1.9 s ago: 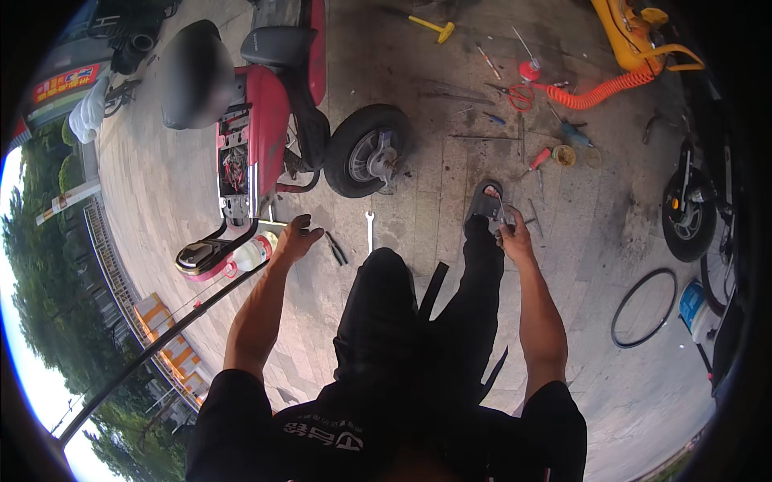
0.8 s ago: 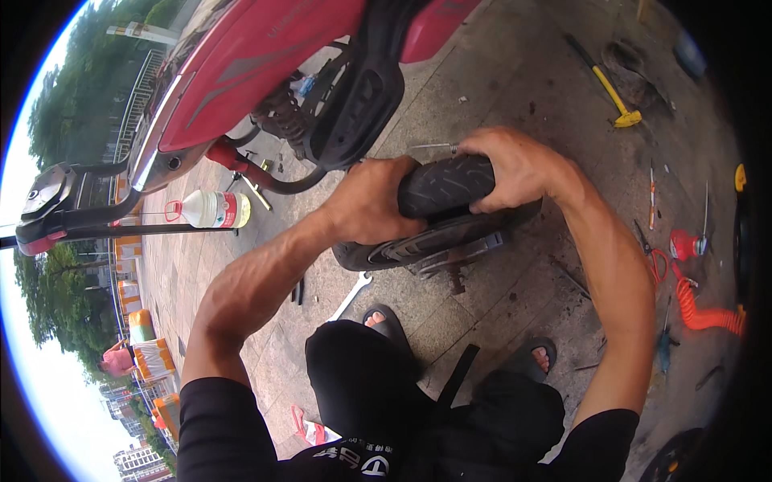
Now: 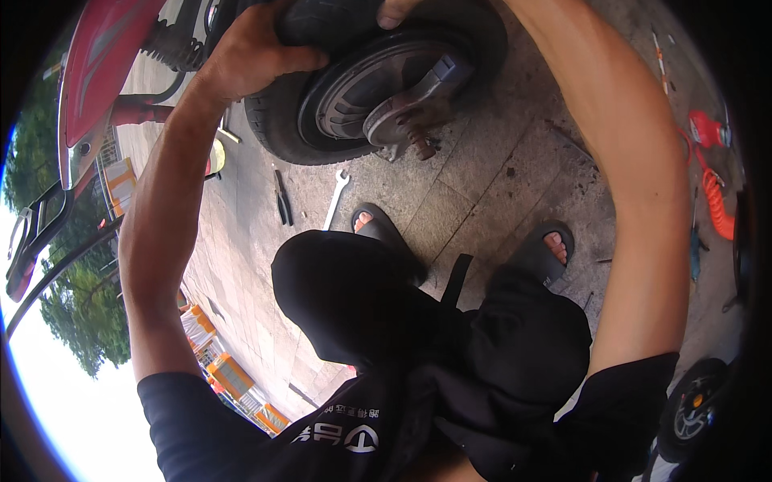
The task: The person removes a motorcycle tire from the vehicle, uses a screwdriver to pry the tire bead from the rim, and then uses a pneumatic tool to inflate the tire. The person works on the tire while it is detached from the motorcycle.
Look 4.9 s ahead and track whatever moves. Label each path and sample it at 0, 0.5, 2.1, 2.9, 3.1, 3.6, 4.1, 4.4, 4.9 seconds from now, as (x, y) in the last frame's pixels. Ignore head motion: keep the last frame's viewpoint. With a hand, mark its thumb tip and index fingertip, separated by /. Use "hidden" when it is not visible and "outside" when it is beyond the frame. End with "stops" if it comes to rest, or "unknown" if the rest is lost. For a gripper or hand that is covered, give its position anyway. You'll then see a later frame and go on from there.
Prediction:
scooter wheel with black tire: (376, 78) (387, 61) (372, 75) (380, 73) (384, 79) (378, 81) stops
thin metal tool with spring handle: hidden hidden hidden (442, 29) (439, 29) (446, 4) (453, 10) (438, 11) outside
left hand: (321, 62)/(317, 20) (327, 80)/(313, 20) (361, 31)/(356, 7) (383, 24)/outside (379, 22)/outside (380, 19)/outside (379, 16)/outside stops
right hand: (395, 28)/outside (444, 29)/outside (441, 46)/(407, 25) (422, 37)/(419, 10) (431, 36)/(429, 13) (435, 15)/outside (436, 22)/(434, 4) (427, 22)/(420, 2) (425, 15)/outside

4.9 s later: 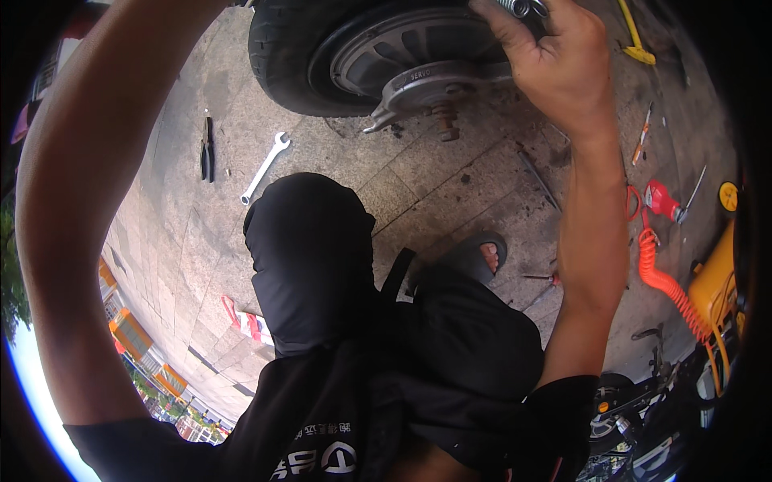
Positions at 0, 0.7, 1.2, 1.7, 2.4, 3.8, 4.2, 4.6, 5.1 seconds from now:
scooter wheel with black tire: (396, 51) (419, 44) (415, 127) (416, 122) (411, 122) (415, 117) (413, 116) (410, 116) (416, 118)
thin metal tool with spring handle: (515, 6) (655, 13) outside (535, 5) (511, 42) (525, 51) (510, 42) (535, 30) (540, 43)
left hand: outside (414, 15)/outside (377, 232)/(416, 146) (391, 213)/(414, 156) (394, 202)/(416, 157) (393, 210)/(420, 143) unknown

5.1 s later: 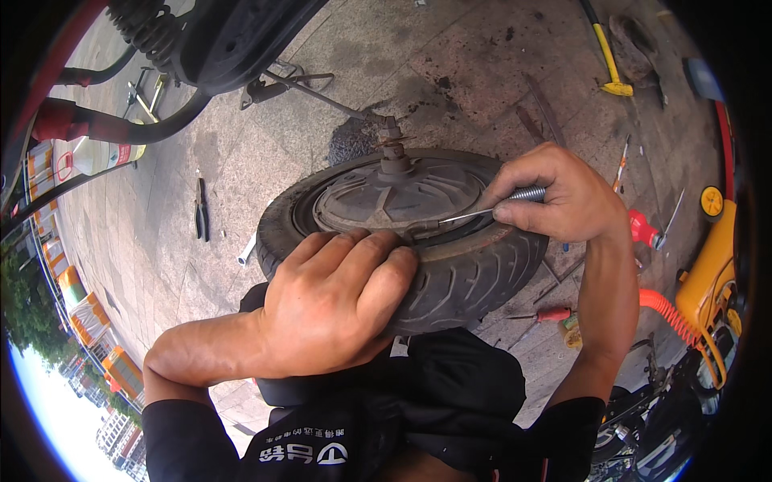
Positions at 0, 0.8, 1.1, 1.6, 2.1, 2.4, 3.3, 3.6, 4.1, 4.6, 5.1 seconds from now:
scooter wheel with black tire: (402, 231) (401, 230) (403, 231) (404, 229) (423, 228) (424, 229) (397, 213) (392, 209) stops
thin metal tool with spring handle: (514, 199) (527, 188) (517, 201) (496, 205) (555, 277) (506, 304) (503, 312) stops
orange coiled air hose: (665, 310) (665, 310) (665, 310) (665, 310) (665, 310) (665, 310) (673, 310) (682, 318) (693, 355) (681, 387) (676, 352)
small metal air chuck: hidden hidden hidden hidden (642, 268) (642, 268) (640, 265) (640, 264) (630, 310) (620, 340) (585, 325)
left hand: (375, 316)/(408, 249) (379, 321)/(408, 247) (382, 319)/(411, 245) (382, 316)/(405, 245) (373, 318)/(390, 225) (391, 205)/(380, 193) (330, 202)/(324, 195) (322, 194)/(315, 187) (546, 376)/(558, 342) (568, 310)/(577, 297) (559, 290)/(532, 299)
right hand: (499, 220)/(486, 207) (507, 210)/(493, 198) (492, 216)/(479, 202) (476, 222)/(466, 209) (537, 271)/(539, 263) (496, 302)/(501, 297) (622, 251)/(631, 256) (619, 263)/(629, 265) (597, 314)/(611, 297) (572, 324)/(591, 308) (539, 317)/(555, 299)

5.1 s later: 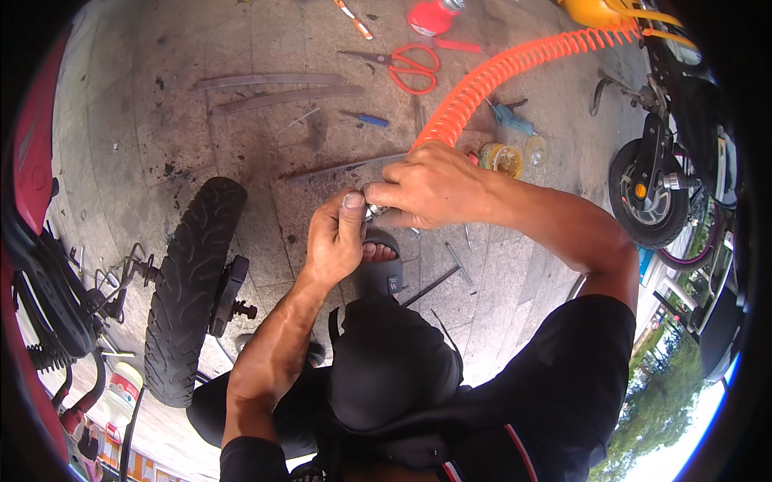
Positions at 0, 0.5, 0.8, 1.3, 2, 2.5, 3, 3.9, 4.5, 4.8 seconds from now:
scooter wheel with black tire: (194, 290) (194, 290) (194, 290) (194, 290) (194, 290) (194, 290) (194, 290) (194, 290) (217, 286) (181, 255)
orange coiled air hose: (501, 66) (546, 41) (574, 51) (569, 41) (522, 18) (573, 121) (377, 86) (516, 80) (168, 438) (284, 210)
small metal air chuck: (367, 211) (349, 215) (349, 236) (348, 229) hidden hidden hidden hidden (334, 250) (334, 250)
teal air blow gun: (511, 118) (511, 118) (511, 118) (523, 90) (402, 195) (376, 202) (357, 241) (96, 435) (81, 300) (172, 147)
left hand: (357, 188)/(366, 215) (343, 208)/(335, 219) (346, 241)/(338, 232) (342, 223)/(333, 211) (391, 220)/(394, 175) (387, 209)/(381, 174) (391, 221)/(380, 195) (251, 360)/(170, 317) (205, 361)/(157, 328) (147, 334)/(113, 302)
right hand: (390, 221)/(376, 192) (454, 128)/(445, 108) (534, 91)/(530, 80) (519, 120)/(534, 117) (455, 182)/(434, 140) (466, 166)/(455, 132) (452, 179)/(442, 156) (455, 90)/(447, 47) (246, 157)/(210, 102) (203, 139)/(189, 96)

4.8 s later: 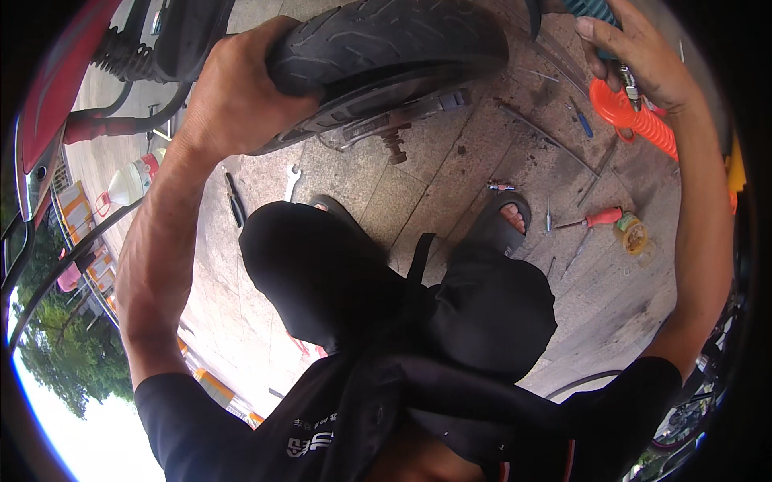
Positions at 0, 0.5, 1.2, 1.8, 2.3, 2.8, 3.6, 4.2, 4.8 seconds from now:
scooter wheel with black tire: (380, 72) (359, 82) (379, 151) (382, 154) (381, 151) (379, 150) (380, 151) (394, 167) (391, 154)
orange coiled air hose: (645, 125) (640, 125) (722, 141) (721, 138) hidden (719, 128) hidden (711, 136) (704, 113)
teal air blow gun: (594, 14) (617, 54) (562, 95) (554, 117) (556, 111) (551, 106) (543, 115) (542, 196) (552, 175)
left hand: (308, 92)/(301, 33) (309, 57)/(303, 9) (329, 211)/(333, 157) (332, 206)/(334, 159) (334, 215)/(335, 156) (332, 209)/(331, 153) (339, 212)/(338, 164) (369, 242)/(374, 219) (364, 224)/(366, 200)
right hand: (577, 27)/outside (602, 14)/outside (592, 120)/(563, 99) (586, 145)/(551, 117) (589, 142)/(552, 107) (586, 139)/(540, 99) (578, 140)/(538, 102) (563, 224)/(541, 192) (575, 206)/(554, 181)

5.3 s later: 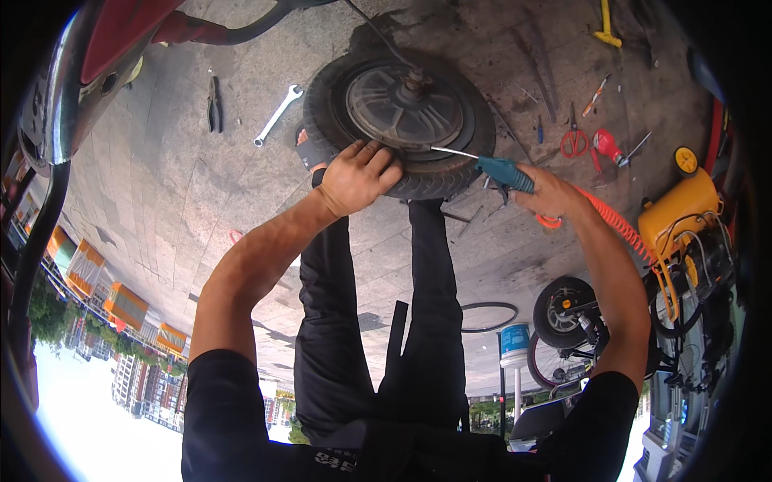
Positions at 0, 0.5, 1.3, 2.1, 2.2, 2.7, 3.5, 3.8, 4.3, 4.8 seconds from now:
scooter wheel with black tire: (399, 120) (398, 121) (420, 110) (435, 107) (429, 111) (424, 85) (434, 57) (426, 63) (433, 75) (446, 90)
orange coiled air hose: (615, 221) (616, 214) (616, 229) (576, 196) (573, 199) (612, 215) (603, 213) (597, 199) (590, 219) (597, 216)
teal air blow gun: (505, 174) (506, 170) (538, 162) (558, 109) (567, 119) (576, 156) (583, 106) (541, 48) (534, 67) (523, 61)
left hand: (388, 177)/(394, 165) (385, 175)/(397, 160) (390, 140)/(409, 113) (394, 87)/(403, 51) (398, 79)/(411, 41) (416, 54)/(419, 19) (400, 43)/outside (390, 59)/(406, 12) (403, 68)/(439, 22) (393, 83)/(412, 46)
right hand: (514, 198)/(504, 178) (515, 200)/(508, 184) (520, 180)/(532, 160) (538, 128)/(545, 115) (550, 144)/(555, 132) (567, 170)/(571, 161) (564, 125)/(572, 103) (523, 83)/(534, 45) (507, 90)/(524, 47) (512, 103)/(523, 59)

